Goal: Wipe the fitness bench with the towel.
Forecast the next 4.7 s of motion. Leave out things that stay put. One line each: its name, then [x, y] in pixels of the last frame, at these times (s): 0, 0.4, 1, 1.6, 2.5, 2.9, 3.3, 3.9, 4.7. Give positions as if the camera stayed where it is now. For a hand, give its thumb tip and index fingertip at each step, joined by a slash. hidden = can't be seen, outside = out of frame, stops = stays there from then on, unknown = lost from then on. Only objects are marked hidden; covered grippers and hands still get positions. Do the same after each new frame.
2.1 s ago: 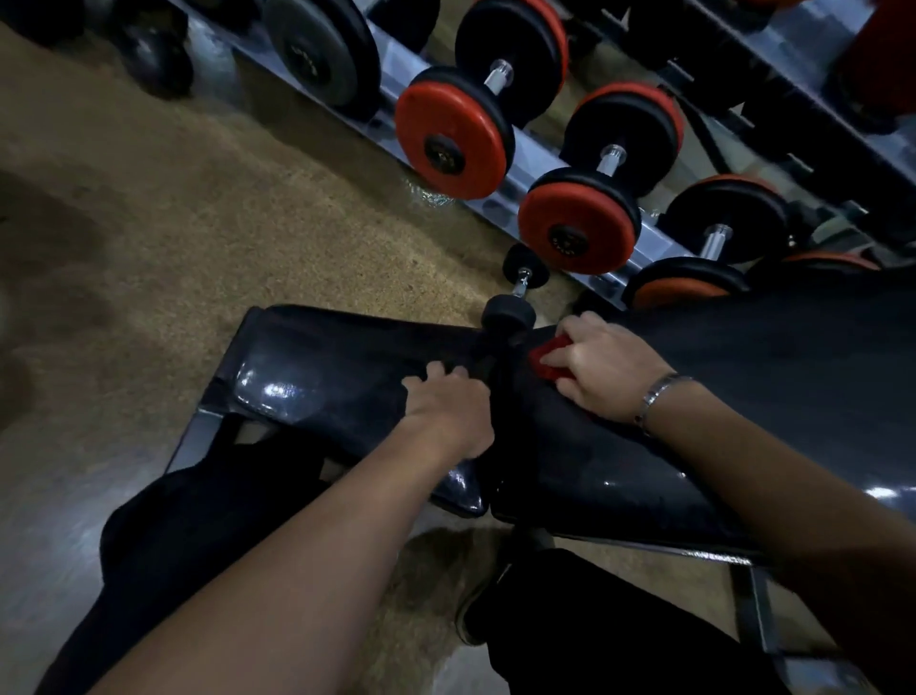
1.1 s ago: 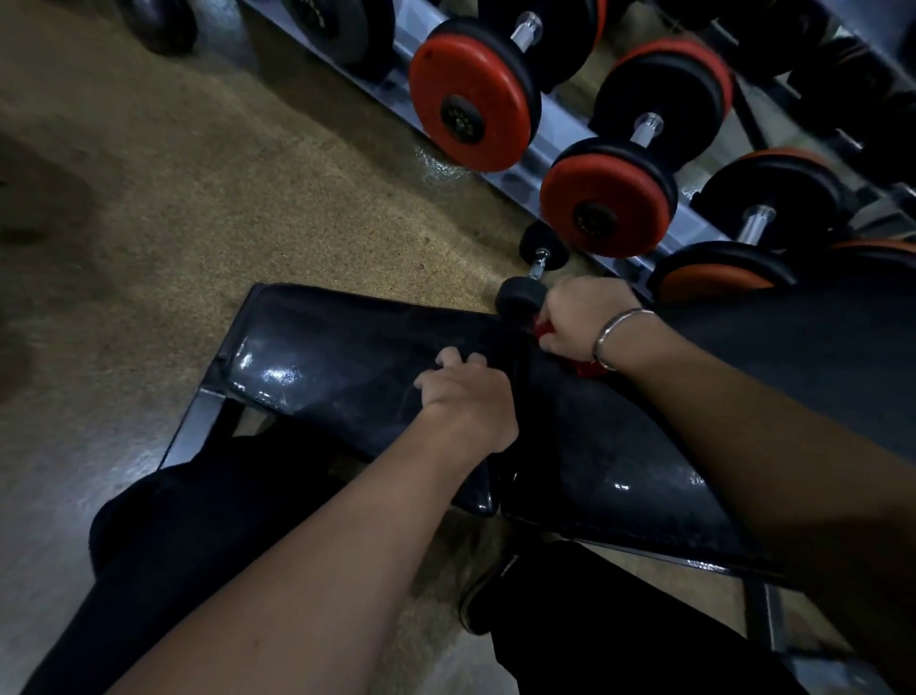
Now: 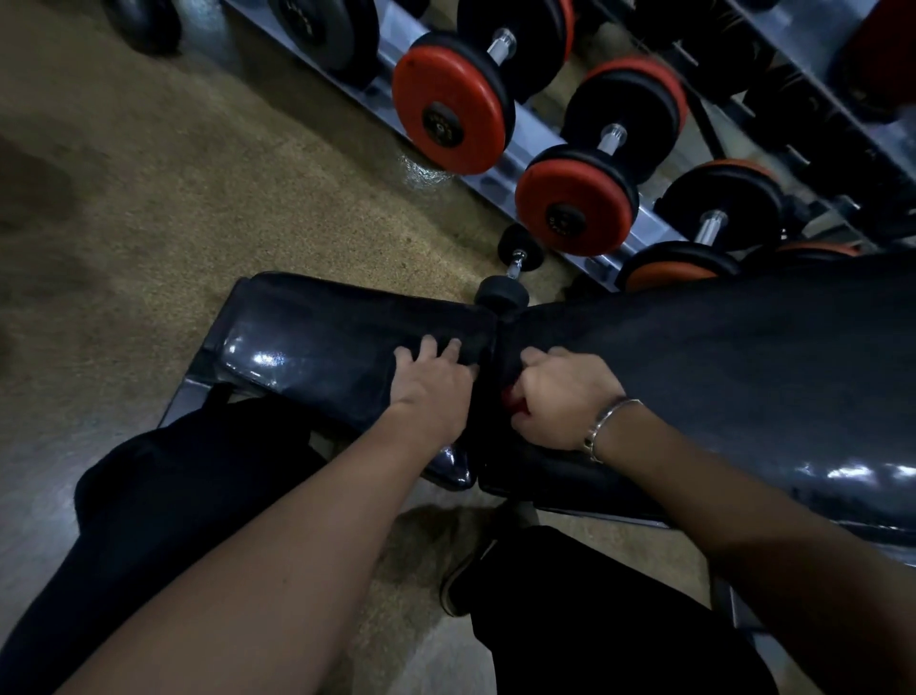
red towel: [515, 400] [517, 408] [518, 420] [521, 452] [578, 452] [625, 437] [647, 433] [685, 481] [760, 478]
left hand: [455, 404]/[474, 361] [452, 404]/[473, 361] [452, 406]/[472, 363] [454, 405]/[473, 364] [508, 416]/[523, 372] [550, 436]/[518, 441] [572, 444]/[530, 452] [576, 445]/[535, 445] [611, 482]/[651, 446]
right hand: [511, 411]/[517, 402] [491, 437]/[499, 418] [518, 467]/[528, 453] [533, 511]/[528, 477] [586, 516]/[580, 467] [630, 487]/[627, 455] [641, 493]/[646, 453] [667, 525]/[670, 490] [747, 520]/[745, 476]

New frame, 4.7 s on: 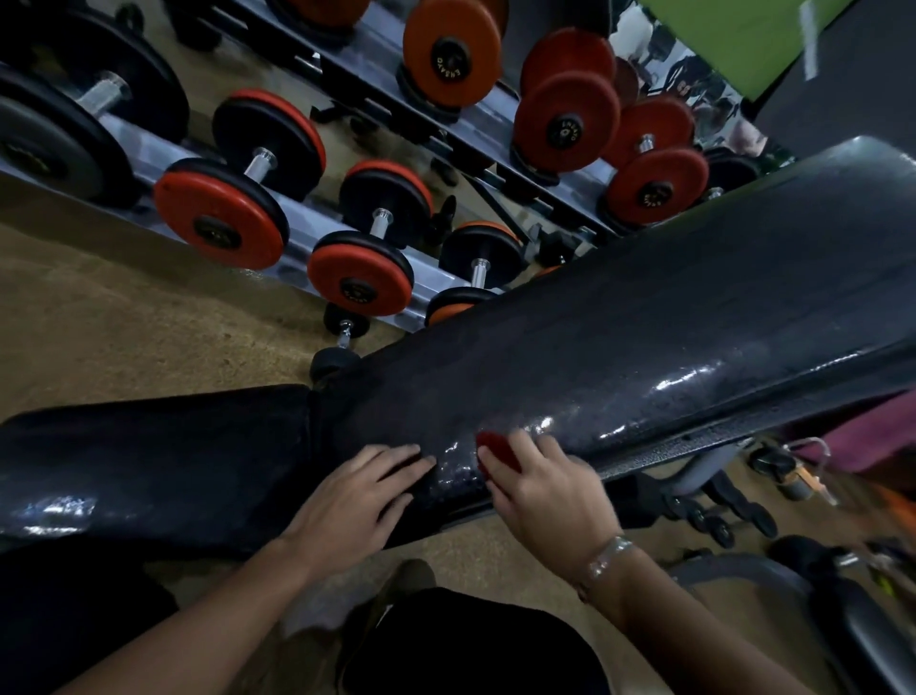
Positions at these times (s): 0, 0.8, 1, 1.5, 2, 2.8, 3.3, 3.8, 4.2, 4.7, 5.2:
red towel: [497, 451] [536, 417] [565, 424] [526, 377] [502, 371] [488, 358] [460, 367] [427, 395] [421, 382] [395, 404] [386, 410]
left hand: [410, 497]/[432, 456] [407, 495]/[427, 455] [408, 496]/[428, 455] [408, 499]/[428, 460] [416, 489]/[430, 461] [407, 486]/[422, 473] [403, 479]/[422, 464] [380, 455]/[349, 407] [384, 458]/[346, 420] [383, 457]/[347, 417] [383, 460]/[365, 430]
right hand: [493, 486]/[490, 454] [526, 453]/[528, 422] [553, 455]/[551, 428] [517, 404]/[525, 390] [497, 405]/[503, 387] [477, 382]/[488, 366] [451, 404]/[461, 384] [428, 435]/[432, 407] [414, 413]/[422, 390] [399, 445]/[400, 422] [392, 450]/[393, 431]

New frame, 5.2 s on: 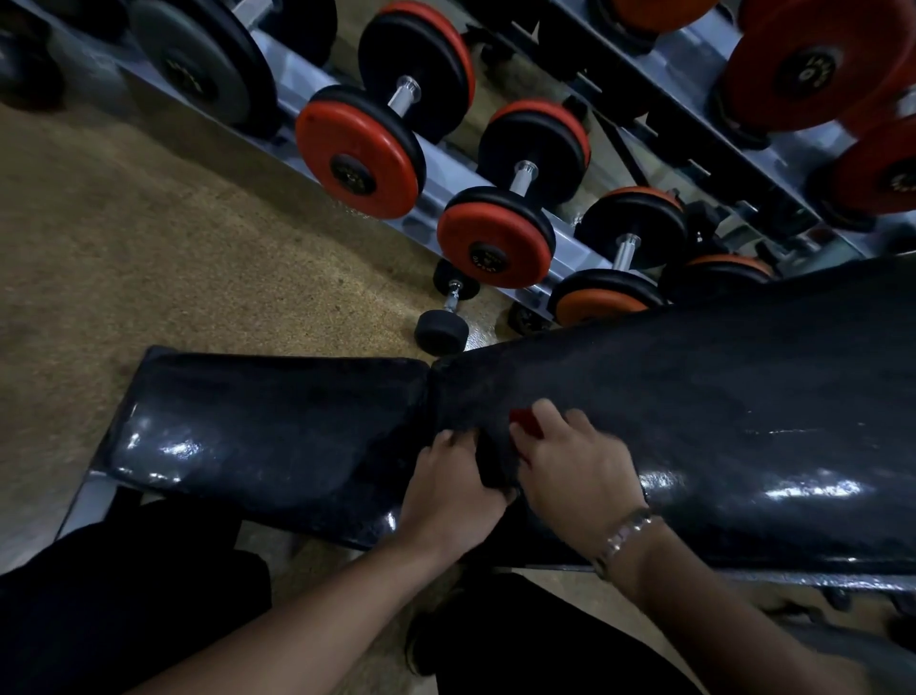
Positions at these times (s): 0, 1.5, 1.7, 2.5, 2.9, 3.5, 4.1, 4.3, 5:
red towel: [525, 423] [493, 338] [486, 365] [681, 352] [684, 357] [658, 323] [615, 330] [559, 332] [533, 331]
left hand: [518, 486]/[494, 438] [486, 437]/[468, 394] [480, 429]/[465, 395] [483, 437]/[471, 387] [483, 438]/[473, 386] [483, 434]/[472, 383] [481, 436]/[472, 383] [483, 437]/[477, 386] [479, 440]/[476, 389]
right hand: [527, 474]/[530, 450] [485, 362]/[492, 357] [483, 390]/[484, 377] [661, 378]/[670, 350] [664, 389]/[668, 360] [641, 348]/[649, 331] [611, 339]/[618, 326] [550, 367]/[562, 352] [523, 360]/[531, 354]

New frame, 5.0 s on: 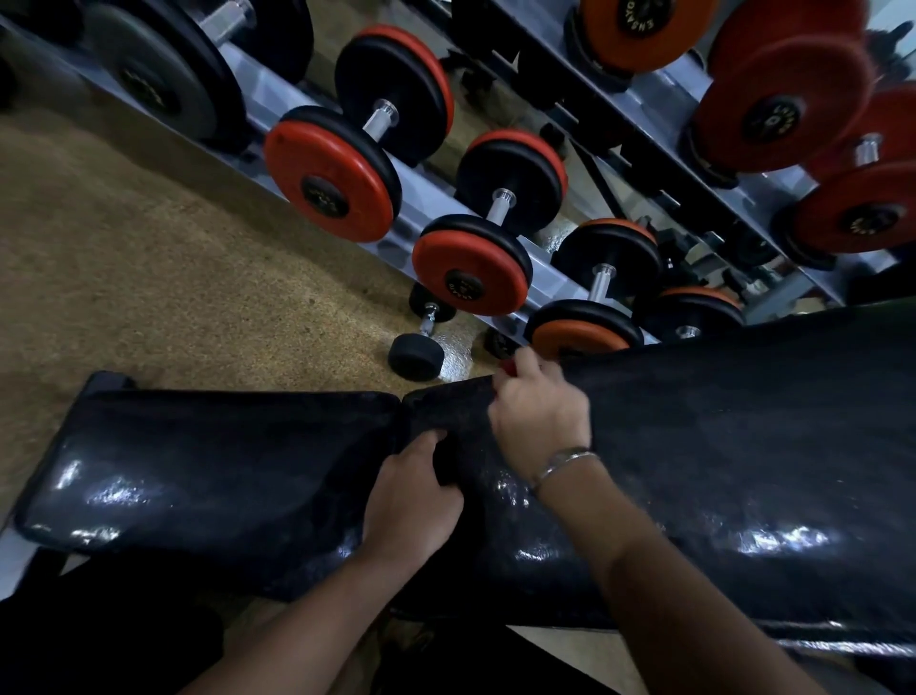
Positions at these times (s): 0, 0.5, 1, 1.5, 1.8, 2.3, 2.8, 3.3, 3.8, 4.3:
red towel: [508, 368] [504, 448] [440, 421] [504, 566] [720, 568] [862, 609] [885, 592] [855, 581] [781, 559] [719, 497]
left hand: [450, 486]/[448, 429] [432, 452]/[431, 420] [416, 415]/[396, 402] [452, 439]/[456, 420] [569, 554]/[589, 508] [608, 571]/[610, 497] [606, 564]/[606, 505] [607, 536]/[610, 503] [604, 523]/[609, 501] [601, 514]/[606, 496]
right hand: [497, 400]/[506, 393] [505, 498]/[507, 480] [442, 441]/[439, 420] [506, 618]/[497, 582] [695, 620]/[692, 556] [829, 667]/[818, 590] [855, 641]/[846, 569] [831, 633]/[817, 563] [755, 607]/[752, 545] [702, 539]/[705, 491]

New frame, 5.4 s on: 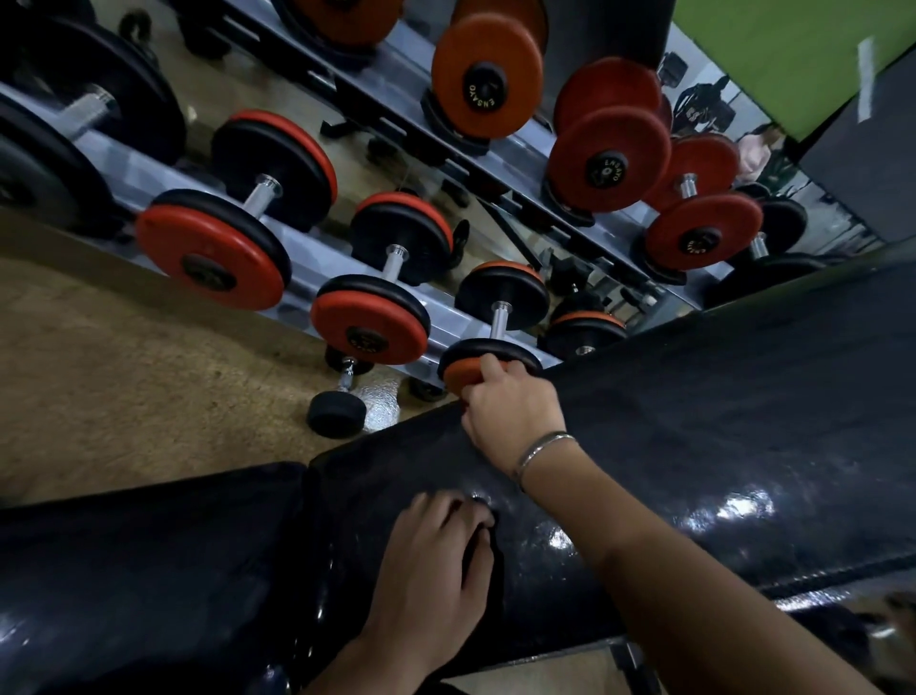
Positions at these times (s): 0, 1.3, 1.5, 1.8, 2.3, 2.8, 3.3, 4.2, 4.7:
red towel: hidden [697, 536] [709, 468] [729, 528] [789, 512] [808, 484] [786, 464] [674, 473] [640, 450]
left hand: [487, 532]/[495, 526] [481, 540]/[482, 490] [490, 541]/[486, 487] [488, 541]/[483, 490] [543, 567]/[546, 500] [542, 564]/[545, 501] [557, 584]/[545, 501] [538, 561]/[540, 499] [555, 596]/[543, 502]
right hand: [467, 403]/[474, 394] [689, 574]/[671, 524] [684, 493]/[685, 455] [716, 568]/[702, 511] [771, 549]/[760, 498] [790, 509]/[783, 470] [768, 490]/[763, 451] [666, 504]/[653, 464] [633, 481]/[626, 441]

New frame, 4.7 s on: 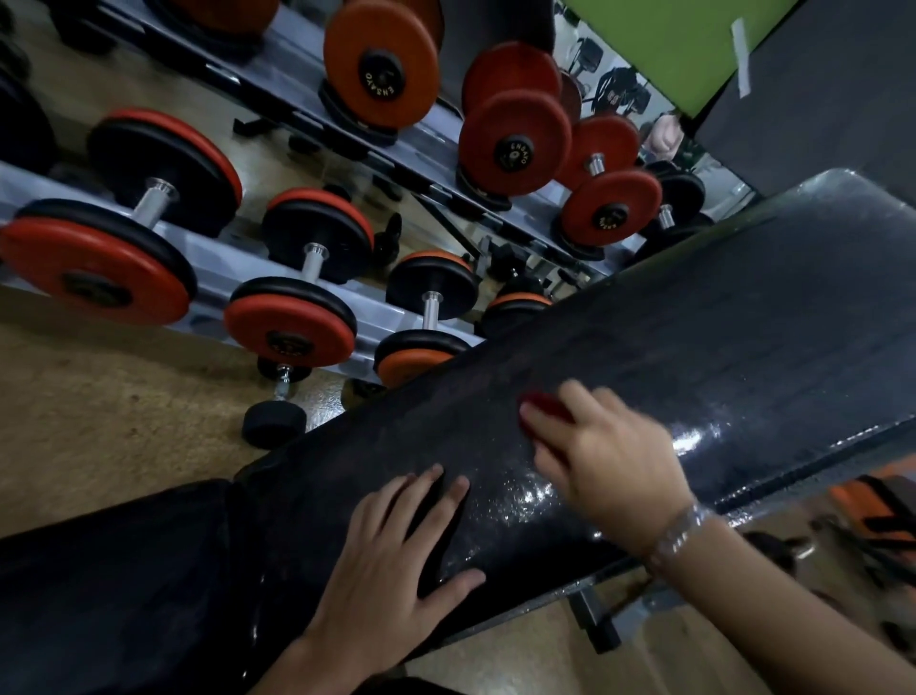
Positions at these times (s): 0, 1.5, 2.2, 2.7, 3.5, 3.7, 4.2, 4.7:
red towel: [544, 418] hidden [401, 452] [360, 464] [398, 460] [441, 473] [668, 473] [724, 467]
left hand: [476, 568]/[461, 481] [450, 534]/[464, 481] [383, 462]/[383, 446] [339, 449]/[329, 412] [298, 408]/[391, 420] [313, 405]/[408, 418] [487, 574]/[493, 503] [486, 566]/[476, 513]
right hand: [539, 448]/[533, 412] [493, 329]/[505, 324] [432, 390]/[405, 401] [376, 428]/[380, 382] [336, 436]/[397, 418] [426, 429]/[433, 413] [674, 539]/[659, 462] [729, 510]/[718, 435]

